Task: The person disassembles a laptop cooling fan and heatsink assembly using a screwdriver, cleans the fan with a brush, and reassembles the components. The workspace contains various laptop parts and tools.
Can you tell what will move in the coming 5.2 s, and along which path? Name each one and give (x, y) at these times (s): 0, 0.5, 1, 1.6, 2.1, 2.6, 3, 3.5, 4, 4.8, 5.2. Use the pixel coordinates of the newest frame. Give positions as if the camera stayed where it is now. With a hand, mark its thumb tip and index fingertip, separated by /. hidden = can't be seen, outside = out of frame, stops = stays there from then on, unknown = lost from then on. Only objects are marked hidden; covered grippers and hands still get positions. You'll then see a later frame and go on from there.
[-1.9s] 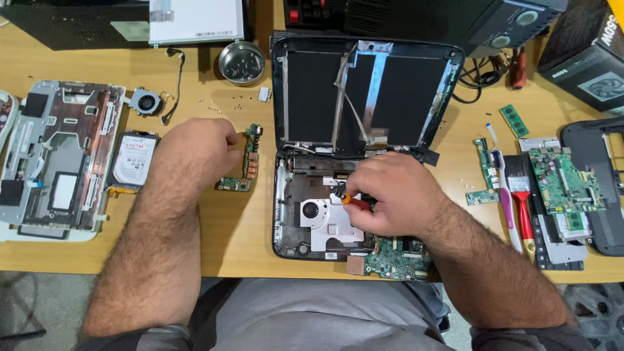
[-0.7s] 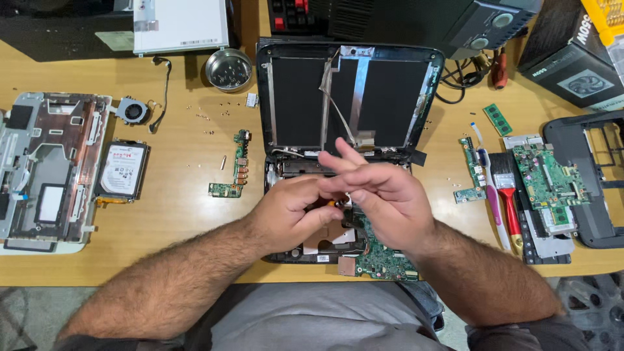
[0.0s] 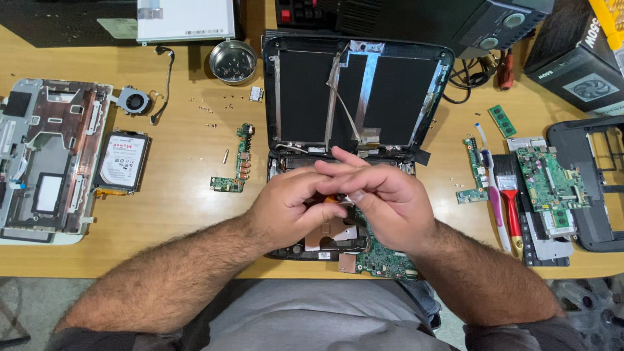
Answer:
orange and red screwdriver: (332, 200) (328, 201) (359, 173) (380, 161) (360, 147) (379, 159) (417, 181) (402, 208) (376, 215) (373, 218) (371, 219)
silver metal heatsink plate: (330, 230) (330, 230) (330, 230) (333, 220) (339, 208) (347, 211) (339, 195) (333, 180) (336, 183) (348, 185) (346, 187)
black laptop cooling fan: hidden hidden hidden (311, 207) (315, 188) (319, 194) (318, 185) (320, 180) (322, 186) stops
left hand: (345, 212)/(346, 191) (343, 218)/(335, 196) (327, 216)/(320, 165) (299, 230)/(316, 198) (302, 216)/(291, 173) (311, 238)/(336, 171) (311, 222)/(339, 173) (316, 215)/(338, 169) (318, 223)/(338, 175) stops
right hand: (350, 190)/(344, 193) (359, 209)/(345, 180) (355, 191)/(368, 158) (374, 174)/(393, 166) (363, 268)/(349, 172) (354, 262)/(368, 183) (417, 194)/(406, 204) (407, 227)/(411, 207) (390, 230)/(420, 211) (389, 233)/(412, 229) (391, 241)/(408, 231)

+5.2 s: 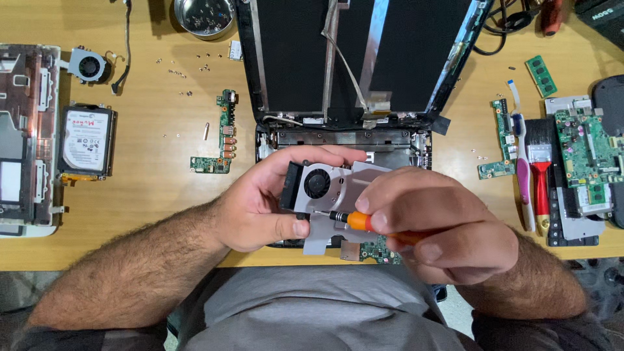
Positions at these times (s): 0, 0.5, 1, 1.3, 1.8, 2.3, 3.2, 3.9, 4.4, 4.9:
orange and red screwdriver: (375, 224) (376, 228) (376, 230) (376, 231) (382, 237) (383, 225) (365, 226) (368, 230) (374, 222) (373, 215)
silver metal heatsink plate: (339, 202) (340, 204) (340, 205) (339, 205) (337, 203) (338, 203) (316, 205) (317, 206) (314, 205) (314, 203)
black laptop cooling fan: (316, 183) (318, 185) (320, 185) (320, 186) (321, 181) (322, 183) (300, 182) (301, 184) (298, 183) (298, 180)
left hand: (306, 230)/(337, 163) (307, 229)/(338, 164) (310, 229)/(339, 165) (310, 230)/(339, 166) (317, 227)/(342, 161) (322, 229)/(343, 162) (300, 232)/(318, 167) (302, 235)/(319, 166) (300, 234)/(315, 165) (298, 229)/(312, 163)
right hand: (401, 250)/(426, 249) (390, 244)/(424, 256) (388, 243)/(420, 261) (391, 245)/(424, 262) (403, 279)/(384, 247) (388, 240)/(391, 238) (366, 250)/(386, 236) (417, 272)/(378, 246) (409, 256)/(388, 233) (395, 229)/(400, 219)

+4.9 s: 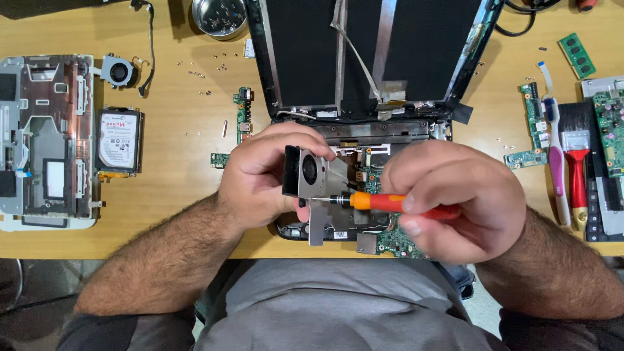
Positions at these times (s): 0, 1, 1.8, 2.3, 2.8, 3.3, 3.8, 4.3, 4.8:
orange and red screwdriver: (382, 203) (377, 206) (380, 210) (381, 202) (370, 203) (377, 199) (376, 195) (365, 193) (349, 195)
black laptop cooling fan: (308, 170) (312, 174) (319, 180) (319, 179) (321, 179) (324, 176) stops
left hand: (308, 218)/(323, 153) (312, 220)/(329, 158) (318, 223)/(334, 165) (317, 223)/(334, 163) (321, 222)/(336, 165) (323, 224)/(338, 160) (330, 213)/(338, 159) stops
right hand: (406, 217)/(411, 207) (398, 219)/(388, 223) (393, 221)/(393, 218) (393, 218)/(393, 225) (386, 199)/(372, 204) (391, 206)/(372, 204) (390, 212)/(363, 203) (361, 204)/(364, 181) (367, 198)/(355, 186)

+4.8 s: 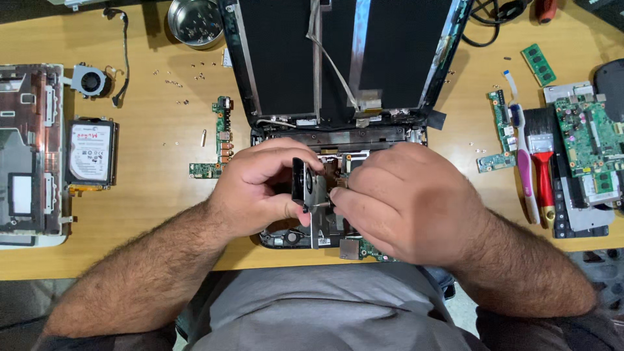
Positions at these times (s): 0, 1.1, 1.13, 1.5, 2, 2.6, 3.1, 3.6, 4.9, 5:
orange and red screwdriver: (330, 204) (365, 213) (366, 213) (367, 217) (369, 207) (374, 203) (366, 197) (381, 155) (364, 173) (364, 173)
silver metal heatsink plate: (318, 202) (319, 205) (320, 205) (325, 215) (324, 199) (331, 192) (329, 179) (337, 194) (334, 204) (334, 204)
black laptop cooling fan: (306, 181) (299, 178) (302, 177) (306, 191) (304, 172) (315, 166) (312, 157) (322, 169) (318, 176) (318, 177)
left hand: (314, 222)/(318, 167) (300, 209)/(301, 162) (297, 207)/(301, 172) (292, 213)/(303, 197) (304, 199)/(289, 145) (296, 195)/(301, 141) (311, 180)/(317, 138) (313, 191)/(331, 137) (310, 196)/(330, 166) (310, 196)/(330, 166)
right hand: (347, 207)/(335, 195) (329, 256)/(319, 180) (331, 256)/(320, 181) (334, 263)/(316, 195) (334, 248)/(327, 176) (334, 230)/(341, 163) (325, 234)/(332, 150) (381, 164)/(396, 167) (369, 185)/(384, 165) (368, 185)/(381, 164)

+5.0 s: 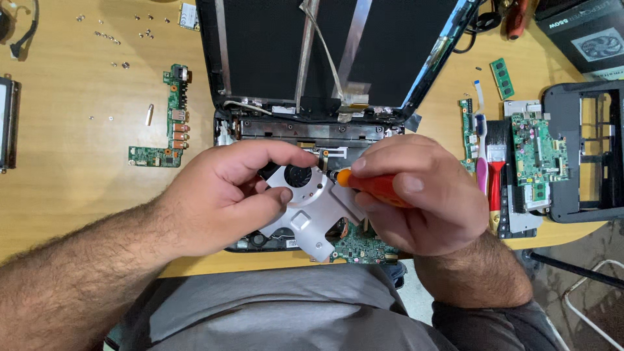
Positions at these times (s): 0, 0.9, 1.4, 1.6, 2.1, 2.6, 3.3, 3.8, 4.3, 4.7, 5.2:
orange and red screwdriver: (369, 184) (350, 189) (354, 187) (351, 190) (369, 193) (363, 189) (370, 189) (373, 192) (382, 186) (372, 190) (356, 199)
silver metal heatsink plate: (314, 208) (316, 213) (316, 212) (318, 215) (317, 213) (317, 214) (316, 214) (317, 215) (315, 211) (316, 223) (312, 213)
black laptop cooling fan: (297, 175) (303, 182) (305, 181) (307, 185) (304, 181) (305, 182) (303, 181) (305, 182) (303, 178) (309, 193) (306, 180)
left hand: (286, 196)/(312, 165) (296, 201)/(316, 171) (297, 200)/(318, 173) (294, 205)/(320, 175) (293, 201)/(320, 171) (293, 202)/(321, 173) (290, 200)/(318, 167) (291, 201)/(318, 169) (290, 198)/(318, 166) (290, 208)/(326, 187) (297, 196)/(321, 185)
right hand: (365, 194)/(402, 180) (371, 197)/(369, 200) (382, 205)/(379, 201) (392, 189)/(379, 201) (381, 248)/(392, 217) (402, 193)/(404, 195) (377, 202)/(406, 197) (379, 205)/(407, 210) (398, 195)/(433, 197) (391, 207)/(413, 194) (376, 215)/(389, 194)

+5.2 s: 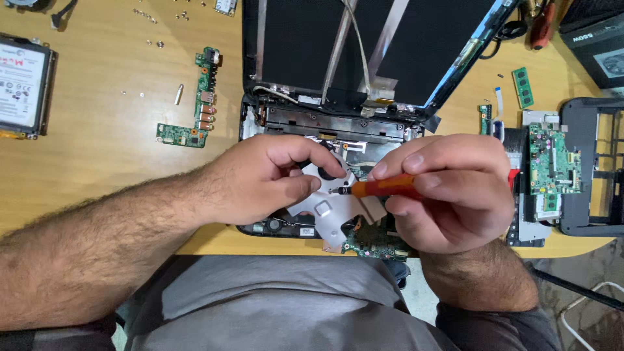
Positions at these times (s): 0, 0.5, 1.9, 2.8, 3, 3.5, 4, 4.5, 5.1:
orange and red screwdriver: (384, 186) (382, 172) (403, 133) (391, 160) stops
silver metal heatsink plate: (331, 202) (332, 200) (305, 133) (332, 155) (333, 153) (337, 165) (341, 167) (358, 169) (352, 188)
black laptop cooling fan: (328, 170) (332, 163) (286, 92) (315, 122) (317, 119) (321, 130) (318, 123) (314, 116) (306, 108)
left hand: (317, 184)/(341, 176) (320, 185)/(339, 177) (280, 113)/(295, 112) (309, 143)/(324, 136) (312, 141)/(324, 139) (313, 152)/(324, 146) (308, 145)/(318, 141) (304, 140)/(311, 137) (298, 136)/(308, 134)
right hand: (404, 203)/(419, 183) (396, 180)/(417, 164) (409, 140)/(419, 135) (401, 145)/(394, 122) (334, 248)/(355, 124) (328, 192)/(341, 128) (334, 189)/(348, 128) (356, 193)/(359, 128) (356, 212)/(347, 158)

